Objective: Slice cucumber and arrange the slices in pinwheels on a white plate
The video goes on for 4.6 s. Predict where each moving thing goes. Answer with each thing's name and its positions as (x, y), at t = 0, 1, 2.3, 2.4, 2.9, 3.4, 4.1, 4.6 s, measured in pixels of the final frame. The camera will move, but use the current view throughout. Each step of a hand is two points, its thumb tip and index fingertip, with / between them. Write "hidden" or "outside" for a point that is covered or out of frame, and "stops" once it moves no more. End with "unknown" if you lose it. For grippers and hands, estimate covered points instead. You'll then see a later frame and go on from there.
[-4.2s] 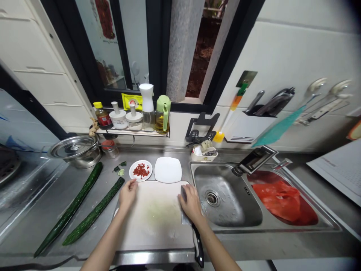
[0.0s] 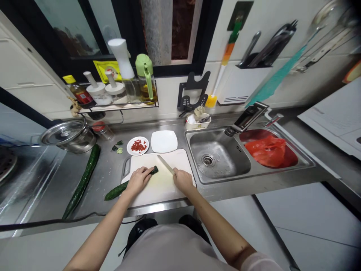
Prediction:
black-handled cleaver: (172, 172) (165, 174) (161, 178) (163, 180) (159, 175) (157, 172) stops
right hand: (177, 174)/(175, 173) (167, 176)/(167, 176) (166, 185)/(164, 183) (167, 187)/(165, 185) (164, 182)/(161, 180) (161, 178)/(159, 177) unknown

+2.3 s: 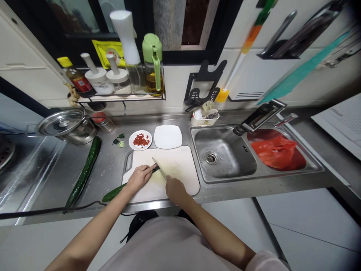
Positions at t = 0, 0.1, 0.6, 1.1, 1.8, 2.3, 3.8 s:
black-handled cleaver: (165, 176) (166, 179) (162, 173) (160, 170) (160, 170) (160, 170) (171, 172)
right hand: (169, 183)/(167, 181) (170, 185)/(168, 183) (167, 180)/(164, 178) (164, 176)/(162, 174) unknown

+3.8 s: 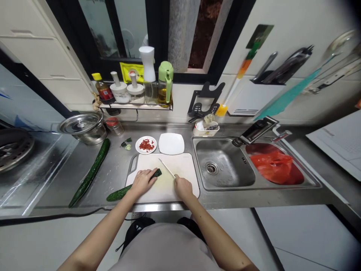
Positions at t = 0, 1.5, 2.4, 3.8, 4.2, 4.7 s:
black-handled cleaver: (173, 175) (177, 180) (182, 177) (169, 176) (167, 176) (165, 177)
thin cucumber slice: hidden (165, 169) (142, 157) stops
left hand: (156, 177)/(158, 168) (163, 168)/(163, 167) (140, 157)/(141, 154) (156, 174)/(158, 169) (156, 175)/(160, 170) unknown
right hand: (176, 180)/(175, 180) (177, 182)/(176, 173) (184, 181)/(183, 174) (171, 178)/(171, 179) (169, 179)/(169, 179) (168, 180)/(168, 181)

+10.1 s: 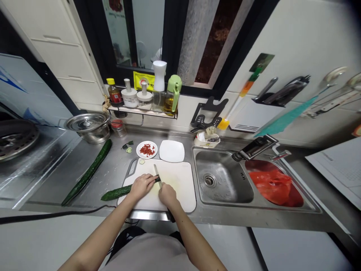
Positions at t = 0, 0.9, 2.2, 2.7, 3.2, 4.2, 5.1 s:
black-handled cleaver: (161, 185) (172, 187) (177, 190) (180, 189) (180, 189) (179, 187) (165, 186)
thin cucumber slice: hidden hidden (164, 177) (146, 166) (145, 162) stops
left hand: (154, 181)/(158, 177) (152, 177)/(154, 173) (162, 175)/(163, 176) (142, 165)/(143, 163) (141, 161)/(141, 159) (144, 166)/(144, 164) (155, 179)/(157, 177)
right hand: (163, 189)/(161, 188) (175, 191)/(172, 188) (176, 195)/(176, 183) (182, 194)/(181, 185) (182, 193)/(181, 185) (181, 191)/(180, 185) (167, 187)/(165, 187)

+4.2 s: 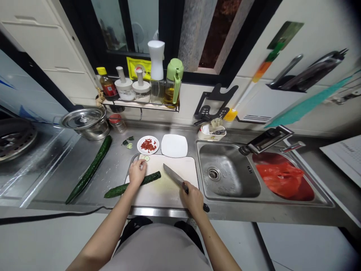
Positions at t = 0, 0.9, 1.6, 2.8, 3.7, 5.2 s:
black-handled cleaver: (183, 184) (168, 183) (167, 187) (165, 183) (166, 187) (161, 176)
left hand: (145, 163)/(146, 161) (157, 177)/(160, 174) stops
right hand: (185, 188)/(184, 182) (169, 185)/(168, 184) (169, 191)/(168, 189) (168, 188)/(166, 187) (168, 191)/(167, 189) (163, 181)/(162, 180)

